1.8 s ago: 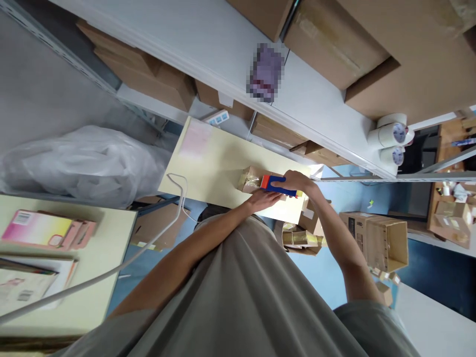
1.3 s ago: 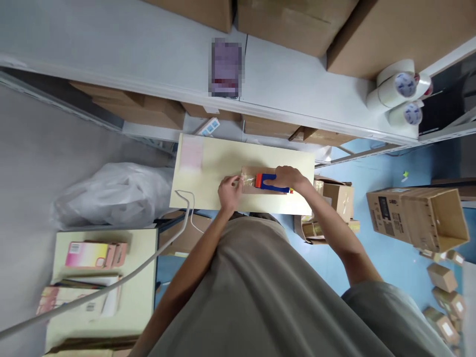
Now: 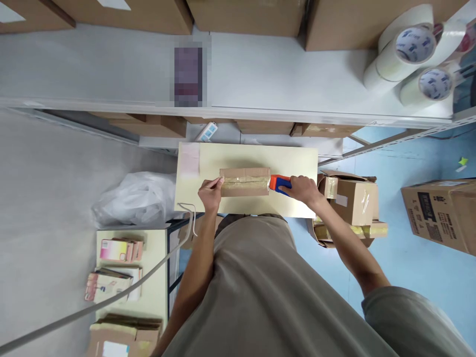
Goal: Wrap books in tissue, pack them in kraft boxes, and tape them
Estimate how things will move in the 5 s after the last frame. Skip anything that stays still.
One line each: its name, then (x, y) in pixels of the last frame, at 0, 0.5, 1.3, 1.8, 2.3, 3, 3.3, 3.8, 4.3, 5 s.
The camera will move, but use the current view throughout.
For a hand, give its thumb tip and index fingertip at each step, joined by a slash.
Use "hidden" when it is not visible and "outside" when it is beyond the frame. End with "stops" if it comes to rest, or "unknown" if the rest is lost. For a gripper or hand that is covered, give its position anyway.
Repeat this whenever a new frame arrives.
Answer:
small kraft cardboard box: (245, 181) (244, 178) (229, 195) (230, 185) (243, 181) (245, 177) (245, 178) (246, 169) stops
orange and blue tape dispenser: (284, 185) (281, 181) (278, 64) (261, 82) stops
left hand: (221, 178)/(221, 178) (221, 175)/(222, 176) (251, 102)/(259, 88) (218, 157)/(219, 149) (221, 179)/(224, 182) (223, 197)/(227, 192) (224, 179)/(221, 168) (223, 187)/(220, 175) (235, 177)/(239, 172) (233, 181)/(229, 171)
right hand: (281, 187)/(292, 186) (277, 183)/(287, 186) (276, 91)/(286, 75) (271, 111)/(282, 88) (259, 177)/(264, 176) (257, 198)/(268, 186) (263, 179)/(267, 176) (268, 188)/(269, 182) (260, 181)/(255, 174) (269, 179)/(267, 169)

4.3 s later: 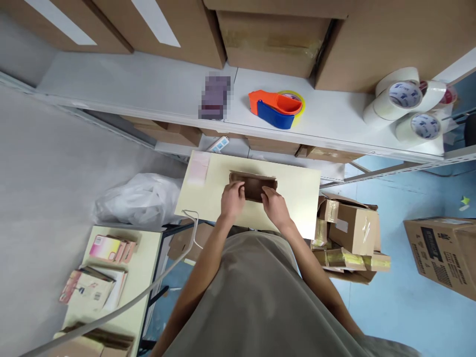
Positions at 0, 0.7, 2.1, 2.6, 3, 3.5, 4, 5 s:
pale pink tissue paper packet: (199, 167) (199, 167) (189, 177) (214, 188) (244, 194) (250, 205) (240, 182) (244, 190)
left hand: (241, 188)/(245, 184) (238, 192)/(235, 182) (193, 184)/(192, 182) (210, 198)/(208, 186) (232, 206)/(232, 196) (238, 211)/(243, 198) (233, 201)/(237, 197) (232, 202)/(233, 198)
right hand: (264, 195)/(260, 188) (272, 194)/(271, 185) (198, 193)/(195, 185) (220, 210)/(232, 187) (248, 213)/(279, 192) (255, 215)/(255, 202) (259, 193)/(251, 182) (277, 196)/(280, 191)

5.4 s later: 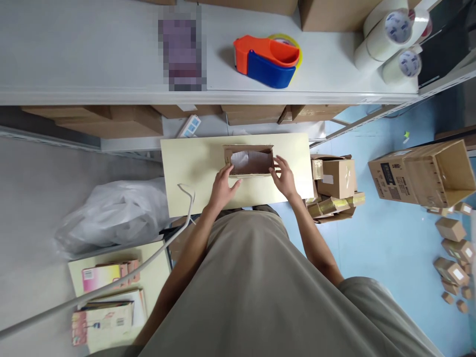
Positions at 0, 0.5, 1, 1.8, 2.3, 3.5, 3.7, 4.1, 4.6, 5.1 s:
small kraft cardboard box: (249, 161) (248, 166) (249, 170) (248, 175) (248, 178) (218, 188) (218, 188) (218, 188) (198, 182) (221, 178)
orange and blue tape dispenser: (267, 60) (267, 60) (267, 60) (267, 60) (267, 60) (250, 112) (238, 150) (231, 179) (225, 197) (212, 181)
left hand: (241, 180)/(235, 166) (235, 170)/(222, 151) (233, 171)/(233, 162) (227, 173)/(228, 169) (225, 166)/(227, 162) (176, 151)/(181, 140) (158, 170)/(159, 152) (168, 179)/(182, 180) (196, 191)/(208, 194) (209, 177)/(214, 181)
right hand: (270, 167)/(270, 158) (269, 167)/(267, 162) (271, 170)/(266, 163) (266, 173)/(264, 171) (267, 166)/(264, 160) (244, 127)/(259, 106) (231, 166)/(240, 142) (225, 196)/(234, 174) (216, 202)/(237, 200) (203, 185)/(225, 187)

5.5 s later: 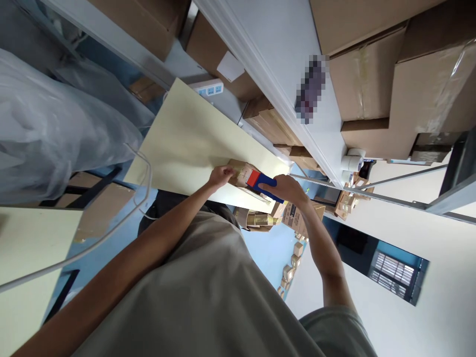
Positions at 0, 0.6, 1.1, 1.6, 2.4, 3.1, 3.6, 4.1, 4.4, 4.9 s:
small kraft cardboard box: (244, 178) (245, 180) (246, 184) (248, 188) (249, 186) (252, 187) (251, 187) (251, 186) (249, 196) (243, 192)
orange and blue tape dispenser: (265, 185) (263, 185) (259, 186) (264, 195) (256, 189) (284, 204) (270, 198) (273, 194) (272, 206) (263, 211)
left hand: (237, 171)/(235, 173) (245, 196)/(246, 162) (247, 186)/(249, 177) (240, 191)/(249, 179) (244, 178)/(239, 177) (242, 176)/(238, 176) (242, 177)/(237, 177) (243, 177)/(239, 176) (239, 193)/(235, 190) (231, 205)/(226, 198)
right hand: (258, 184)/(274, 193) (255, 185)/(271, 192) (251, 189)/(268, 192) (258, 197)/(269, 199) (258, 191)/(260, 188) (286, 204)/(288, 207) (267, 200)/(269, 199) (279, 194)/(271, 198) (278, 207)/(269, 211) (268, 210)/(260, 215)

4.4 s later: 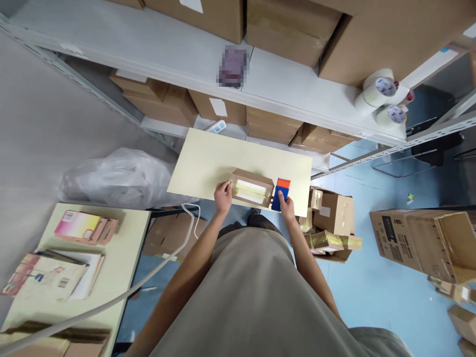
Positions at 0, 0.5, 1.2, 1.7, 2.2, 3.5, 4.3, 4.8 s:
small kraft cardboard box: (251, 188) (250, 188) (248, 172) (248, 172) (248, 172) (248, 172) (248, 172) (259, 167)
orange and blue tape dispenser: (281, 194) (275, 204) (283, 208) (291, 214) (283, 216) (282, 208) (280, 206) (277, 198)
left hand: (231, 182)/(233, 183) (237, 200)/(233, 196) (271, 206)/(269, 199) (281, 210)/(282, 208) (267, 211)/(268, 213) (246, 191)/(247, 191) unknown
right hand: (279, 189)/(279, 200) (273, 197)/(271, 207) (284, 214)/(287, 206) (293, 220)/(294, 210) (281, 221)/(284, 208) (277, 210)/(286, 207) (275, 211)/(283, 207) (273, 204)/(277, 200)

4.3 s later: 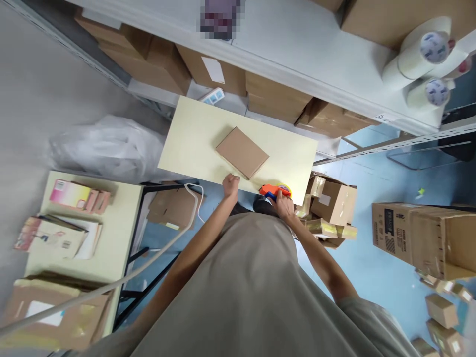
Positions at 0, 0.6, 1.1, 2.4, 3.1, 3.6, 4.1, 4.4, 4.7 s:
small kraft cardboard box: (242, 153) (255, 148) (260, 150) hidden (240, 152) (237, 156) (233, 154) (229, 152) (228, 150)
orange and blue tape dispenser: (274, 193) (272, 185) (273, 187) (259, 177) (267, 168) (268, 161) (270, 153) (267, 154) (274, 145)
right hand: (268, 197)/(277, 194) (267, 191)/(272, 186) (268, 193)/(273, 188) (263, 181)/(260, 179) (270, 173)/(266, 171) unknown

